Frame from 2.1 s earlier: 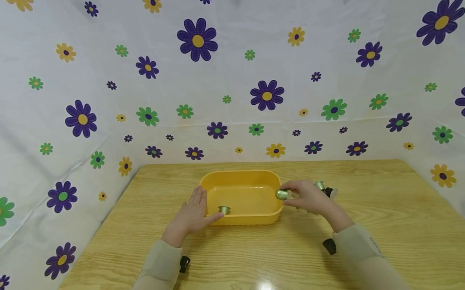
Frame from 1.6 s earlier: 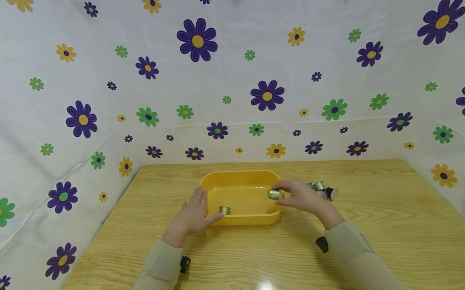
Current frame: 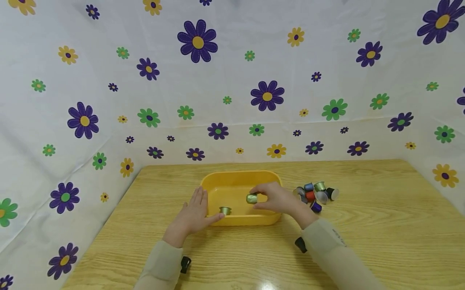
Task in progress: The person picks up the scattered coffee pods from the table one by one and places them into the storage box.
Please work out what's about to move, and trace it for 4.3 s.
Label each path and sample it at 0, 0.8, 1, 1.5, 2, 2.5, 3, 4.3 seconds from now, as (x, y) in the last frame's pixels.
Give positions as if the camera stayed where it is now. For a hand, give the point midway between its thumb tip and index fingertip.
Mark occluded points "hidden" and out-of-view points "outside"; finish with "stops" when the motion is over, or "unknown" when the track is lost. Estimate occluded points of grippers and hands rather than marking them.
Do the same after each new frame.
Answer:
metallic green coffee pod: (252, 199) (243, 204) (241, 205) (240, 205) (239, 205) (243, 206) hidden (254, 213)
right hand: (243, 197) (234, 203) (233, 204) (232, 204) (231, 203) (230, 203) (232, 202) (254, 196)

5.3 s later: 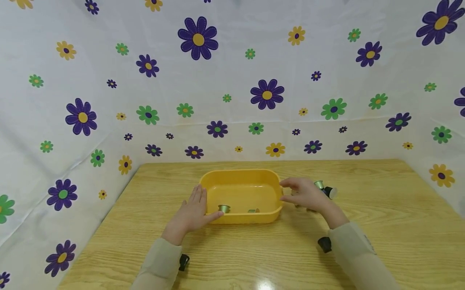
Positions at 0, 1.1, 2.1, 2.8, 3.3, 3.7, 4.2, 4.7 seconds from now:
right hand: (270, 189) (289, 189) (301, 188) (309, 189) (312, 184) (314, 183) stops

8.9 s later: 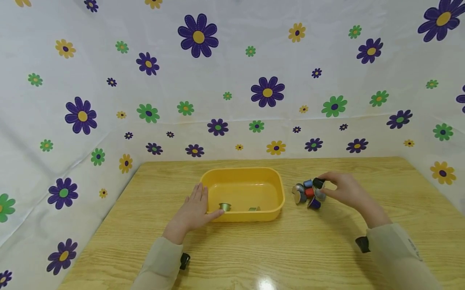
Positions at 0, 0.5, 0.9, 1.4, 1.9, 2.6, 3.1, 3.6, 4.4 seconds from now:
black coffee pod: (319, 184) (310, 186) (302, 189) (295, 192) (288, 189) (277, 186) (273, 185) (271, 186) (270, 200)
right hand: (307, 182) (298, 185) (291, 189) (285, 190) (278, 188) (268, 186) (263, 185) stops

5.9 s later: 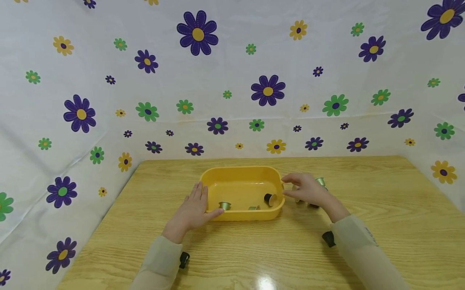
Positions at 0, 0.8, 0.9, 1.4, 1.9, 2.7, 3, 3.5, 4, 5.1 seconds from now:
right hand: (272, 184) (282, 184) (283, 184) (290, 186) (296, 185) (304, 185) stops

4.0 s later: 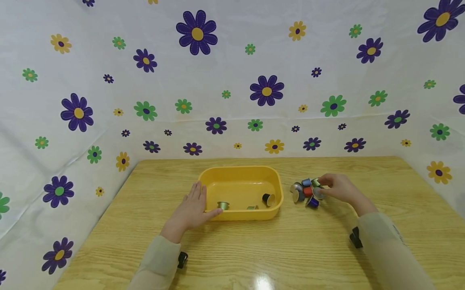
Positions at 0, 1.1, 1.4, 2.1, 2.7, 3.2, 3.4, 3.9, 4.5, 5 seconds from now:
dark blue coffee pod with silver lid: (319, 193) (319, 192) (319, 192) (319, 192) (319, 190) (320, 188) (318, 187) (311, 187) (301, 185) (292, 184)
right hand: (304, 184) (304, 187) (304, 188) (304, 190) (305, 185) (306, 183) (305, 182) (299, 183) (289, 182) (280, 180)

